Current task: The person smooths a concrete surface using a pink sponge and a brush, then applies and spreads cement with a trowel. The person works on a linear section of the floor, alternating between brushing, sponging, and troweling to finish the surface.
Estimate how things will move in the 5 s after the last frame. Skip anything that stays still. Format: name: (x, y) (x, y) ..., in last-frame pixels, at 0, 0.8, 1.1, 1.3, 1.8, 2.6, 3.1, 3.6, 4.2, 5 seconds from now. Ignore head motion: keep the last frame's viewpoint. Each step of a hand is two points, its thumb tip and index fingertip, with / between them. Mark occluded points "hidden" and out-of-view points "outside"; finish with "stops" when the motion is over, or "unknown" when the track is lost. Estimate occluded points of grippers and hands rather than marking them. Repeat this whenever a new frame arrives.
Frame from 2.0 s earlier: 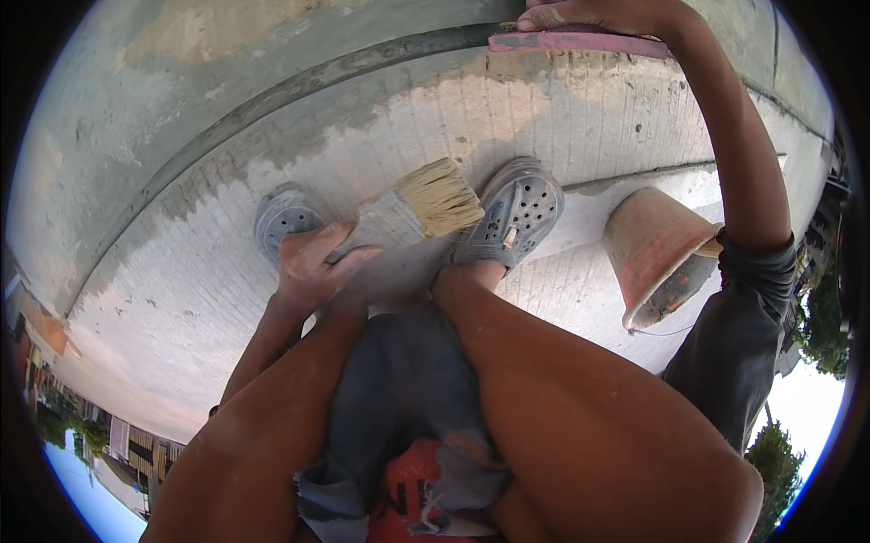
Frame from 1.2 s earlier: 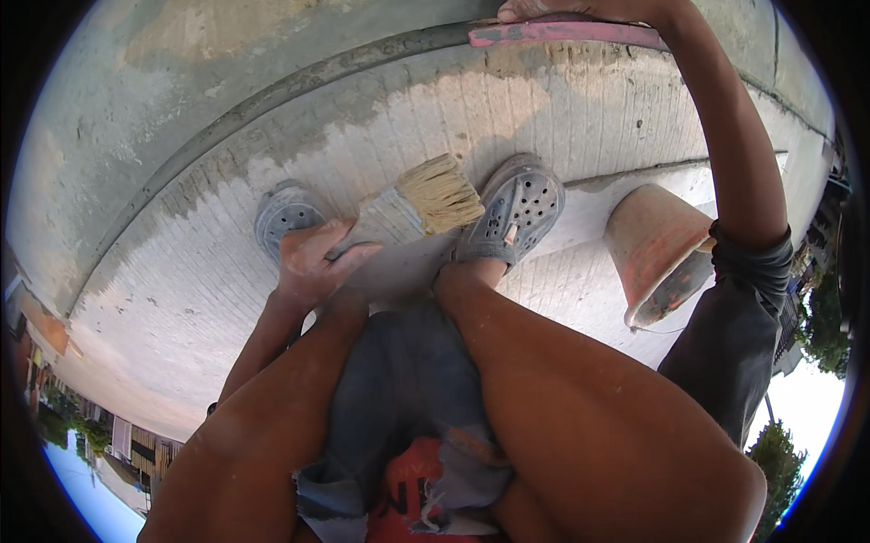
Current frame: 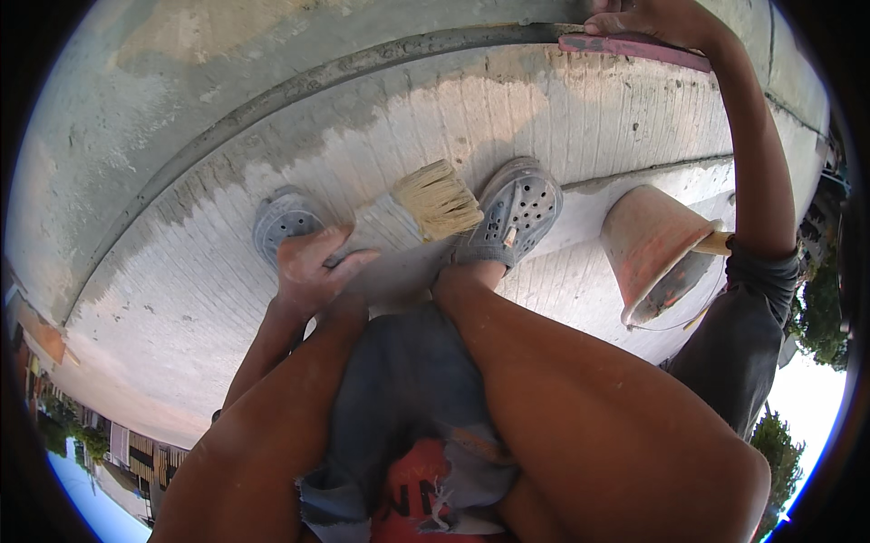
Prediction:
pink sponge float: (636, 49) (581, 36) (602, 41) (568, 35) (567, 38) (583, 39) (685, 65) (746, 200) (559, 94) (552, 95)
wide paintbrush with gray handle: (394, 219) (390, 217) (389, 217) (387, 216) (386, 217) (380, 218) (383, 221) (380, 204) (357, 198) (361, 202)
left hand: (372, 258)/(340, 237) (368, 257)/(342, 231) (366, 255)/(344, 228) (365, 256)/(344, 228) (364, 257)/(341, 228) (363, 255)/(341, 231) (361, 253)/(342, 229) (363, 233)/(345, 219) (344, 228)/(328, 216) (344, 231)/(329, 216)
right hand: (590, 28)/(605, 27) (527, 20)/(541, 18) (547, 23)/(561, 21) (513, 21)/(530, 18) (511, 23)/(529, 19) (531, 22)/(547, 21) (648, 41)/(659, 47) (776, 192)/(770, 150) (577, 76)/(565, 62) (575, 78)/(553, 61)

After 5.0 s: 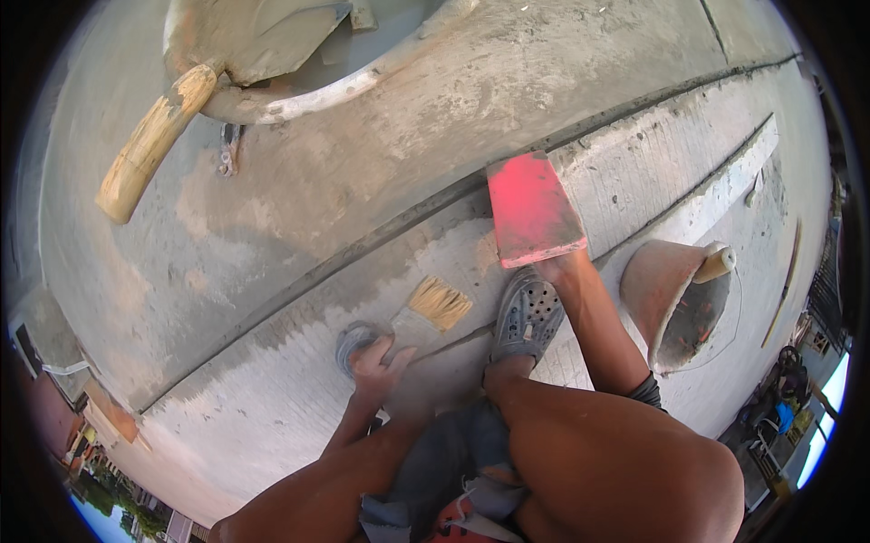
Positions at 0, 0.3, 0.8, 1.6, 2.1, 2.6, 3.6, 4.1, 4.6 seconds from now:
pink sponge float: (533, 209) (525, 201) (520, 205) (579, 145) (511, 229) (500, 195) (733, 316) (663, 320) (679, 343)
wide paintbrush with gray handle: (416, 326) (419, 325) (422, 326) (420, 323) (415, 316) (412, 315) (392, 321) (379, 314) (372, 306)
left hand: (406, 349)/(393, 339) (409, 348)/(395, 338) (410, 350)/(394, 337) (411, 352)/(397, 343) (406, 343)/(395, 336) (403, 343)/(392, 338) (388, 342)/(381, 345) (375, 336)/(364, 341) (369, 328)/(366, 335)
right hand: (544, 188)/(526, 179) (536, 181)/(527, 168) (532, 179)/(524, 172) (605, 126)/(591, 123) (535, 198)/(526, 188) (515, 174)/(509, 173) (744, 314)/(741, 279) (675, 302)/(665, 300) (694, 331)/(687, 322)

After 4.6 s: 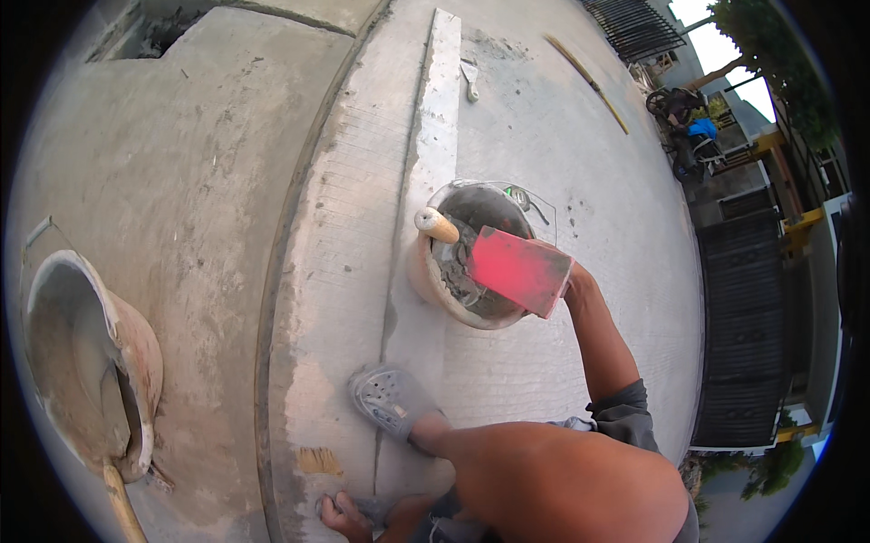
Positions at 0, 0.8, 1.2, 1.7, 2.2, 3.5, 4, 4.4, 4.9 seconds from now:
pink sponge float: (519, 270) (280, 410) (276, 401) (264, 394) (268, 395) (310, 469) (296, 370) (285, 358) (289, 396)
wide paintbrush with gray handle: (324, 481) (332, 490) (326, 505) (333, 501) (326, 502) (306, 490) (317, 487) stops
left hand: (337, 494)/(343, 498) (347, 498)/(354, 507) (340, 511)/(357, 513) (345, 511)/(353, 507) (338, 512)/(349, 507) (318, 511)/(344, 507) (334, 502)/(345, 501) stops
right hand: (518, 249)/(507, 249) (273, 406)/(261, 377) (264, 397)/(262, 369) (255, 385)/(256, 365) (257, 381)/(251, 365) (301, 467)/(286, 463) (290, 346)/(291, 348) (282, 335)/(284, 340) (282, 374)/(285, 377)

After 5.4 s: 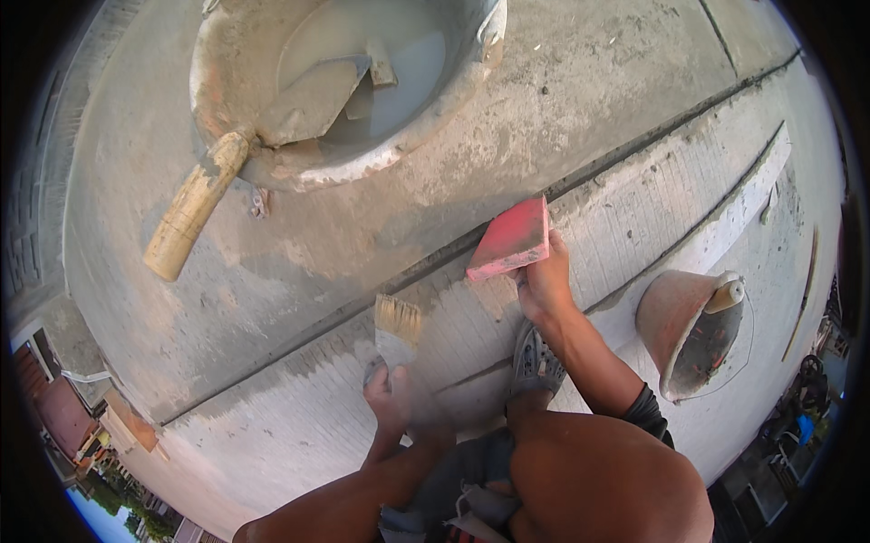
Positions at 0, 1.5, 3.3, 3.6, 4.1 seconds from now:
pink sponge float: (513, 239) (479, 217) (433, 308) (435, 327) (523, 283)
wide paintbrush with gray handle: (396, 343) (391, 345) (400, 328) (383, 328) (393, 345)
left hand: (394, 366)/(400, 368) (390, 367)/(400, 369) (384, 357)/(396, 367) (377, 352)/(396, 365) (390, 366)/(396, 373)
right hand: (528, 220)/(523, 227) (478, 203)/(486, 179) (434, 305)/(416, 287) (435, 298)/(417, 280) (527, 268)/(514, 251)

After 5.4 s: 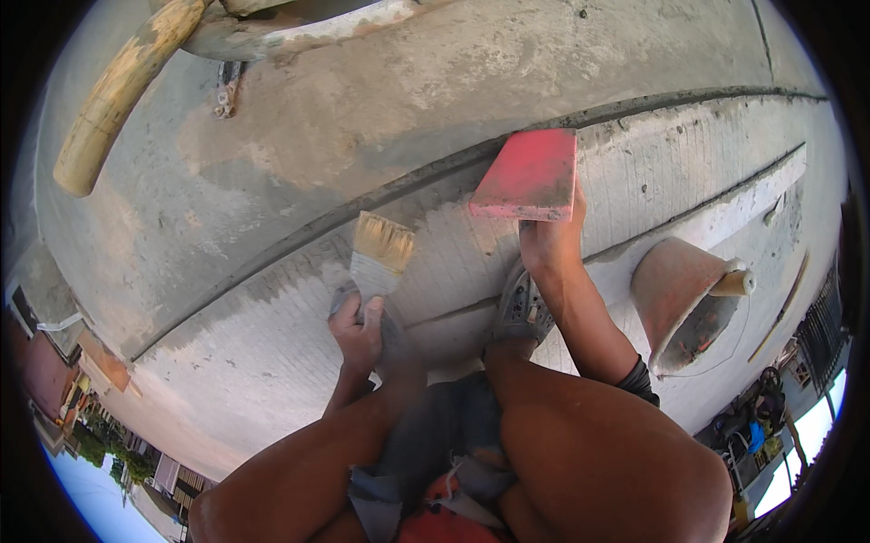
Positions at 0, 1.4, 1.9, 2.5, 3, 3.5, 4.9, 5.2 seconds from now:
pink sponge float: (529, 176) (624, 136) (569, 95) (560, 51) (532, 76) (510, 71) (774, 440) (675, 252)
wide paintbrush with gray handle: (375, 271) (383, 267) (391, 260) (391, 258) (385, 263) (382, 263) (395, 269) (424, 264)
left hand: (371, 298)/(372, 299) (381, 296)/(376, 304) (388, 294)/(380, 301) (385, 295)/(379, 302) (383, 295)/(373, 309) (381, 293)/(374, 304) (389, 295)/(377, 309) (410, 307)/(399, 297)
right hand: (546, 159)/(542, 158) (630, 120)/(623, 78) (570, 111)/(534, 94) (565, 69)/(540, 44) (541, 94)/(523, 70) (512, 88)/(492, 59) (764, 453)/(791, 432) (691, 255)/(677, 188)

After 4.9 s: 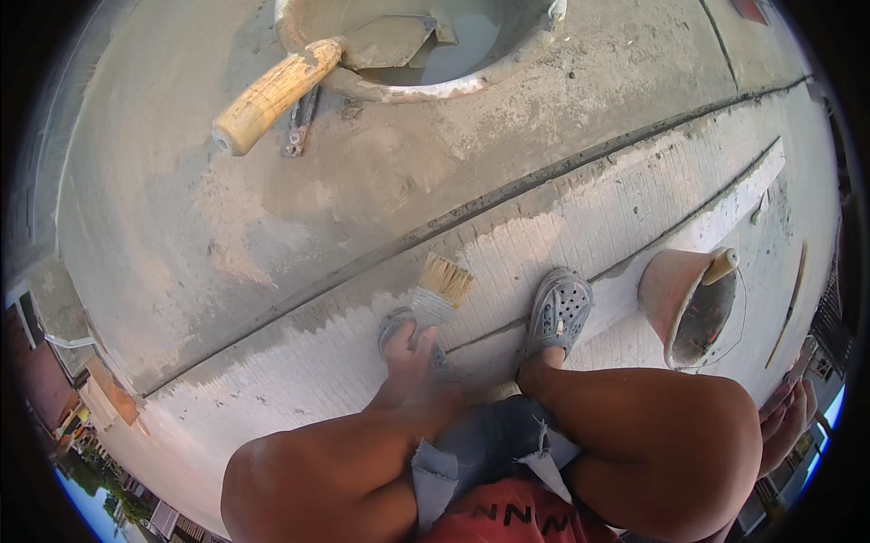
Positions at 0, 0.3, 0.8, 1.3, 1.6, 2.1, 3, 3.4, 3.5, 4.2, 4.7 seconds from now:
pink sponge float: (792, 375) (650, 233) (502, 254) (430, 202) (416, 182) (407, 192) (447, 307) stops
wide paintbrush with gray handle: (432, 304) (460, 296) (463, 291) (358, 310) (344, 350) (359, 353) (385, 318) (424, 309) (461, 282) (423, 286) (437, 279)
left hand: (428, 327)/(417, 341) (449, 334)/(438, 328) (451, 326)/(448, 328) (366, 339)/(389, 348) (353, 375)/(377, 376) (368, 379)/(387, 386) (379, 357)/(395, 359) (340, 348)/(409, 341) (362, 342)/(419, 339) (384, 355)/(420, 353) (381, 357)/(421, 353)
right hand: (786, 387)/(806, 361) (660, 222)/(643, 185) (504, 236)/(486, 240) (442, 210)/(415, 209) (433, 193)/(406, 195) (418, 188)/(394, 190) (440, 330)/(423, 320) (441, 285)/(403, 288) (461, 280)/(427, 276) (434, 293)/(408, 292) (444, 287)/(419, 286)

